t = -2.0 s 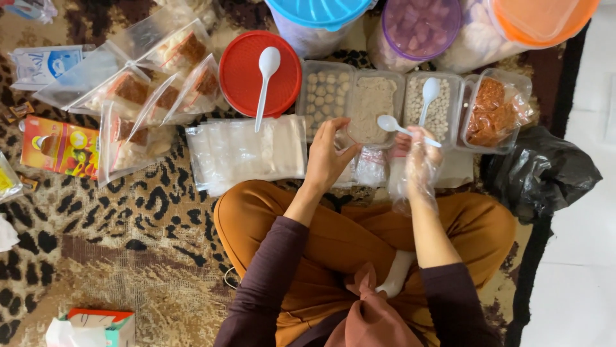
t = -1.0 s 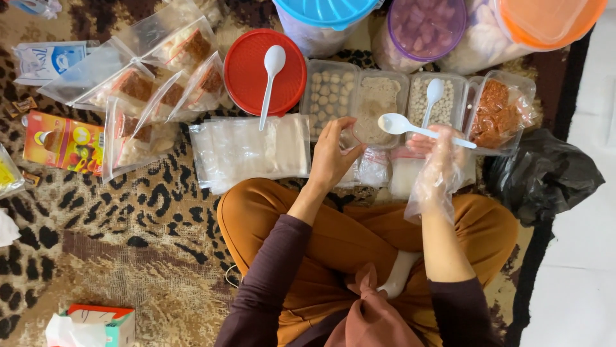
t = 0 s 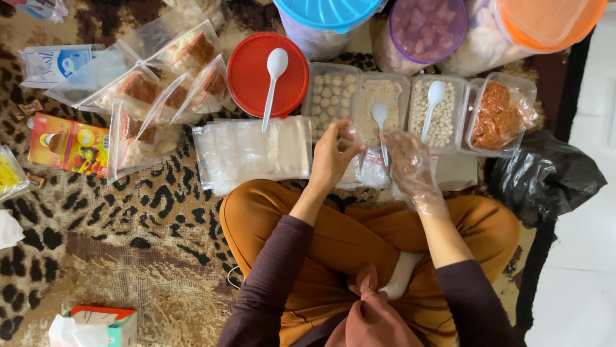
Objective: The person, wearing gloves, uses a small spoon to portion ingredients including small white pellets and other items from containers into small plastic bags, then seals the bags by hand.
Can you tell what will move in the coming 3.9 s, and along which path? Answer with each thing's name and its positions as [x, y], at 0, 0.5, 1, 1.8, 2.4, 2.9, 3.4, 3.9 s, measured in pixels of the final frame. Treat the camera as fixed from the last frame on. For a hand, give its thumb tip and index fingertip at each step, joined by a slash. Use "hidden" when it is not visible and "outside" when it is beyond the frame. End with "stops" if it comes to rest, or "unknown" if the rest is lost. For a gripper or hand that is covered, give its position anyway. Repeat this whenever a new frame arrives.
small zip bag of beige powder: [350, 139] [368, 153] [375, 158] [379, 174] [392, 250] [406, 287] [400, 278] [400, 281]
left hand: [364, 147]/[350, 125] [366, 147]/[362, 144] [372, 157]/[370, 151] [380, 173]/[378, 166] [395, 259]/[382, 251] [420, 310]/[401, 294] [405, 285]/[384, 275] [396, 280]/[388, 275]
right hand: [380, 155]/[375, 135] [385, 158]/[398, 167] [378, 159]/[392, 159] [383, 175]/[385, 171] [405, 252]/[406, 252] [415, 275]/[416, 274] [418, 283]/[419, 283] [421, 285]/[420, 283]

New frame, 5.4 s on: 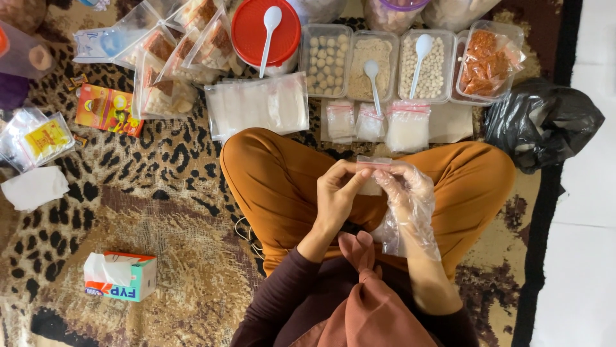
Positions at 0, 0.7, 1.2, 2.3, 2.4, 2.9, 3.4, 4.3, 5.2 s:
small zip bag of beige powder: [372, 177] [368, 184] [361, 170] [310, 75] [312, 75] [317, 83] [331, 99] [342, 92] [366, 42]
clear rectangular container lid: hidden hidden hidden [409, 58] [379, 77] [375, 66] stops
left hand: [371, 170]/[371, 169] [373, 170]/[372, 166] [361, 157]/[359, 154] [306, 61]/[307, 64] [308, 62]/[309, 65] [315, 68]/[317, 72] [334, 91]/[333, 95] [343, 87]/[342, 89] [324, 80]/[324, 86]
right hand: [367, 169]/[374, 167] [373, 167]/[374, 166] [359, 163]/[364, 153] [390, 84]/[394, 91] [375, 108]/[377, 112] [359, 129]/[357, 95] [329, 88]/[335, 88] [341, 105]/[348, 107] [371, 51]/[374, 41]

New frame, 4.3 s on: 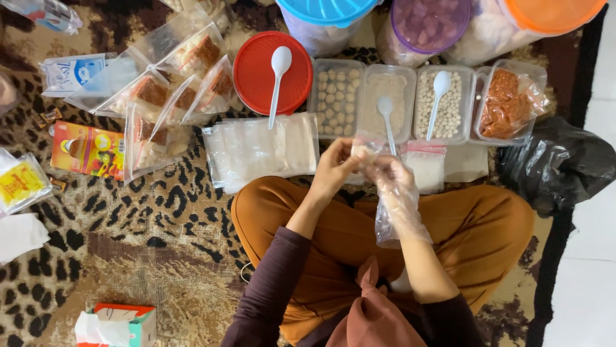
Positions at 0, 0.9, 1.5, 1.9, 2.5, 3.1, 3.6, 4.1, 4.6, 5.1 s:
small zip bag of beige powder: [362, 152] [378, 79] stops
small empty zip bag: hidden hidden hidden hidden [366, 163] [395, 211] [423, 248] [432, 268] [426, 256] [397, 197]
left hand: [365, 152]/[362, 151] [342, 138]/[341, 142] [358, 149]/[352, 155] [375, 170]/[367, 171] [378, 176]/[380, 173] [380, 218]/[380, 216] [410, 244]/[406, 235] [423, 259]/[423, 256] [424, 254]/[422, 250] [391, 207]/[385, 206]
right hand: [360, 165]/[366, 164] [383, 89]/[385, 79] [416, 101]/[417, 95] [448, 167]/[446, 163] [444, 178]/[442, 174] [397, 218]/[399, 210] [427, 255]/[436, 255] [444, 286]/[438, 284] [445, 279]/[441, 272] [401, 195]/[415, 203]

